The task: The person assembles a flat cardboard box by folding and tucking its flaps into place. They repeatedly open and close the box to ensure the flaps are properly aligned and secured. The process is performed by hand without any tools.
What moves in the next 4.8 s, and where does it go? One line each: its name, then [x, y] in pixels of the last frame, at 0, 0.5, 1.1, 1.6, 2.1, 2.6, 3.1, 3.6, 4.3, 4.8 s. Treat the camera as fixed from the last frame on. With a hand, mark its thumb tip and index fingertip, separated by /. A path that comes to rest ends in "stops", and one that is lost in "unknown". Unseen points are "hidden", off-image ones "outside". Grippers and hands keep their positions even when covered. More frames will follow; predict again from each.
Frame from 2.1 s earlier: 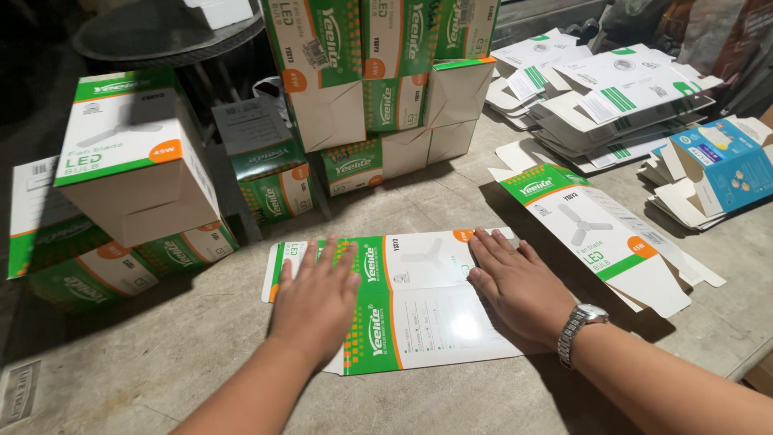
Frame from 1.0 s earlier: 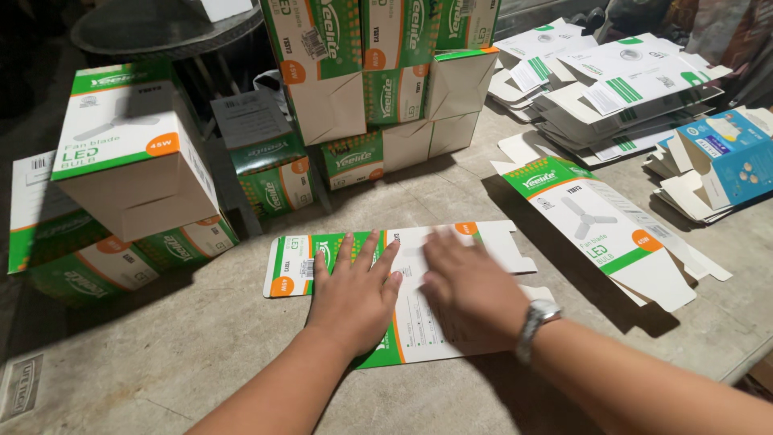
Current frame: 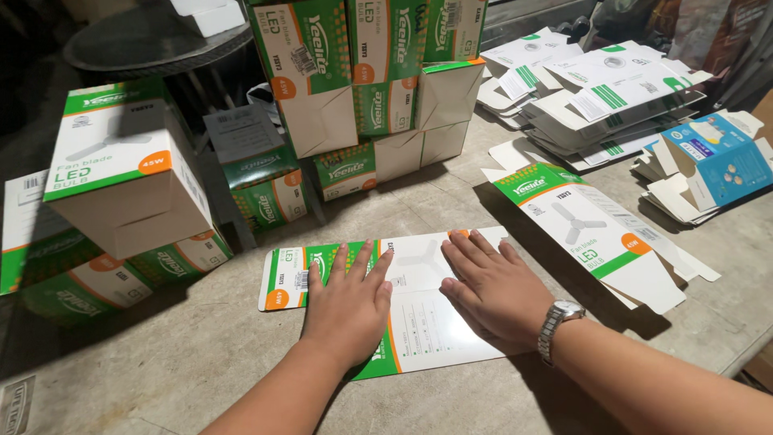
green and white Yeelite LED bulb carton: [406, 302] [408, 299] [405, 295] [406, 297] [404, 303] [404, 300] [397, 303] [396, 294] [405, 291] [404, 282]
left hand: [385, 288]/[386, 251] [417, 288]/[405, 246] [401, 279]/[394, 245] [339, 262]/[324, 236] [361, 286]/[355, 249] [355, 291]/[336, 251] [392, 350]/[368, 270] [403, 365]/[374, 263] [409, 337]/[405, 249] [405, 298]/[387, 207]
right hand: [447, 286]/[450, 244] [451, 285]/[453, 245] [419, 300]/[408, 257] [459, 265]/[459, 231] [443, 291]/[439, 251] [488, 281]/[485, 251] [501, 328]/[514, 306] [488, 305]/[493, 289] [497, 246]/[496, 241] [489, 234]/[494, 227]

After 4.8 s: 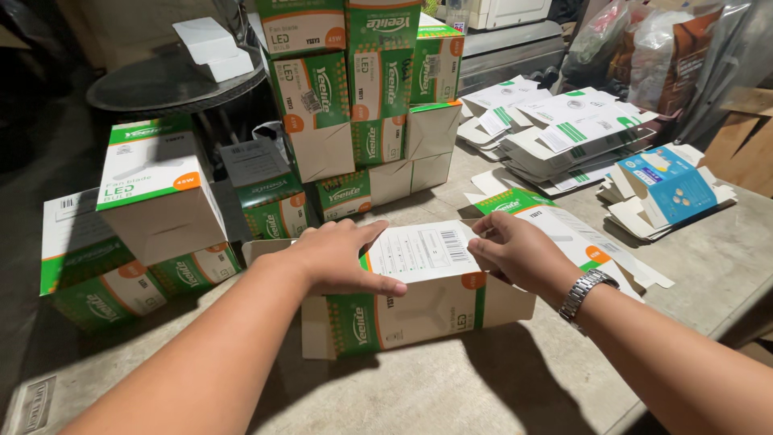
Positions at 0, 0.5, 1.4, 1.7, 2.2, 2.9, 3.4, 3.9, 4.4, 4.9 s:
green and white Yeelite LED bulb carton: [399, 288] [395, 298] [391, 310] [393, 311] [385, 317] [385, 315] [388, 315] [386, 317] [380, 311] [378, 312]
left hand: [399, 298]/[383, 222] [395, 301]/[378, 239] [393, 288]/[387, 257] [356, 285]/[348, 254] [391, 284]/[385, 252] [339, 288]/[327, 260] [399, 305]/[382, 269] [332, 300]/[319, 265] [360, 284]/[346, 260] [367, 298]/[357, 268]
right hand: [472, 244]/[477, 239] [456, 251]/[461, 248] [410, 300]/[405, 268] [446, 282]/[445, 253] [405, 307]/[400, 270] [389, 329]/[382, 291] [431, 297]/[427, 266] [432, 297]/[428, 267] [421, 293]/[419, 265] [403, 303]/[395, 272]

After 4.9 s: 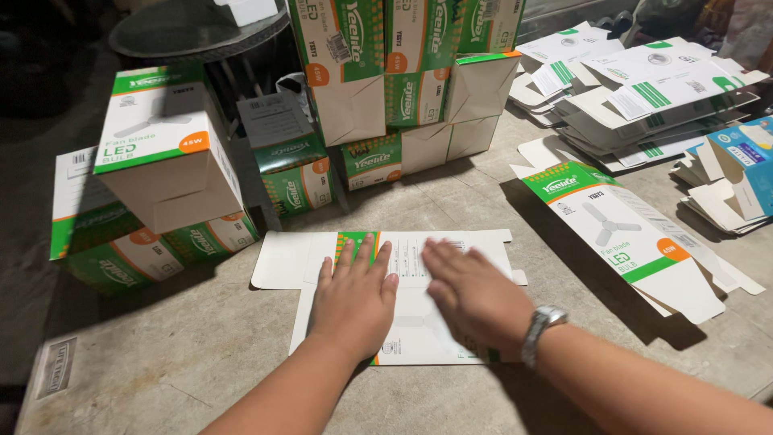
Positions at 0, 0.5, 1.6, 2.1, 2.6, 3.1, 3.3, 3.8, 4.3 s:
green and white Yeelite LED bulb carton: [405, 295] [410, 295] [410, 300] [408, 296] [410, 298] [412, 295] [409, 296] [412, 293] [440, 303]
left hand: [393, 279]/[384, 244] [396, 282]/[384, 244] [376, 281]/[358, 242] [385, 280]/[380, 250] [393, 286]/[389, 249] [398, 282]/[393, 245] [391, 287]/[378, 245] [347, 257]/[328, 234] [409, 285]/[407, 250]
right hand: [433, 288]/[426, 252] [413, 307]/[403, 268] [440, 302]/[436, 260] [438, 294]/[431, 257] [442, 286]/[438, 250] [418, 305]/[414, 261] [449, 283]/[447, 241] [474, 272]/[477, 235] [434, 302]/[427, 259]

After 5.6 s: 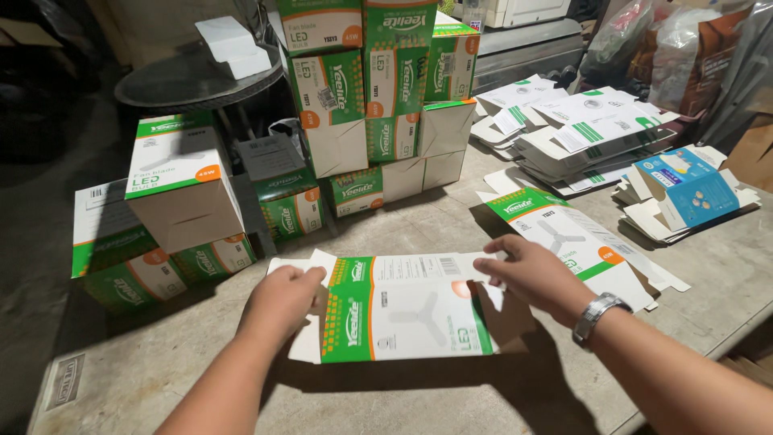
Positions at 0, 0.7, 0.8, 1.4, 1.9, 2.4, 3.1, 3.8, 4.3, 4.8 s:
green and white Yeelite LED bulb carton: [405, 306] [405, 283] [407, 282] [407, 292] [397, 313] [394, 313] [395, 312] [400, 311] [410, 306] [407, 309]
left hand: [319, 271]/[315, 288] [343, 272]/[321, 231] [346, 268]/[343, 236] [348, 245]/[347, 230] [373, 277]/[352, 254] [410, 296]/[399, 266] [351, 293]/[340, 261] [370, 300]/[364, 268] [405, 297]/[399, 265] [328, 303]/[321, 270]
right hand: [476, 263]/[484, 256] [489, 262]/[479, 228] [488, 253]/[479, 223] [468, 247]/[458, 226] [445, 284]/[447, 256] [414, 290]/[406, 260] [440, 290]/[436, 260] [440, 294]/[438, 262] [421, 305]/[416, 271] [433, 297]/[428, 264]

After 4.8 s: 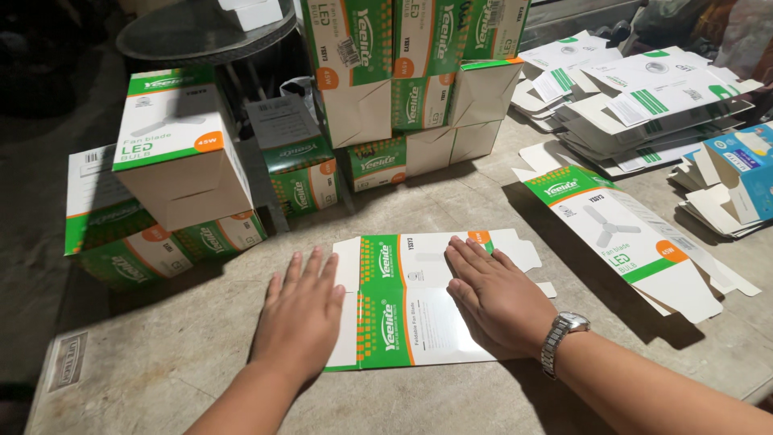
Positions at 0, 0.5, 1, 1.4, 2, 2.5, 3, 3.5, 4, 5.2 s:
green and white Yeelite LED bulb carton: [426, 300] [433, 298] [434, 300] [429, 300] [429, 302] [429, 299] [428, 302] [430, 301] [433, 300] [424, 275]
left hand: [340, 289]/[332, 252] [401, 279]/[392, 246] [398, 282]/[389, 248] [417, 282]/[408, 248] [418, 284]/[409, 251] [456, 298]/[451, 261] [409, 273]/[396, 238] [398, 273]/[389, 240] [389, 261]/[373, 230] [352, 240]/[344, 251]
right hand: [457, 288]/[452, 251] [420, 301]/[414, 259] [475, 276]/[478, 239] [458, 289]/[454, 252] [446, 291]/[442, 253] [482, 268]/[483, 233] [482, 271]/[481, 237] [432, 306]/[429, 263] [494, 288]/[488, 244] [538, 276]/[530, 223]

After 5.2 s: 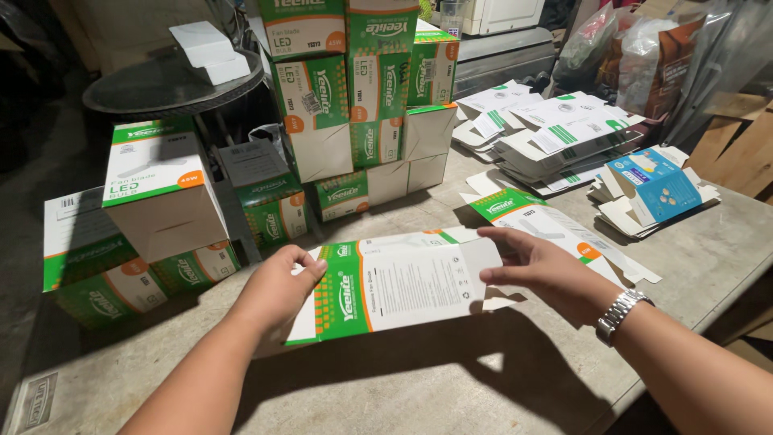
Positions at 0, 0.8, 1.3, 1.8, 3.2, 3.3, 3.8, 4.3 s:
green and white Yeelite LED bulb carton: [393, 286] [402, 295] [403, 297] [396, 304] stops
left hand: [327, 261]/[320, 272] [340, 241]/[322, 244] [372, 257]/[356, 249] [406, 286]/[397, 254] [365, 293]/[360, 262] [363, 294]/[358, 265] [360, 295]/[357, 263] [431, 303]/[426, 271]
right hand: [485, 277]/[478, 236] [473, 281]/[470, 252] [463, 286]/[464, 260] [443, 286]/[435, 265] [450, 286]/[447, 256] [439, 286]/[442, 251] [445, 291]/[443, 262] [454, 287]/[456, 258]

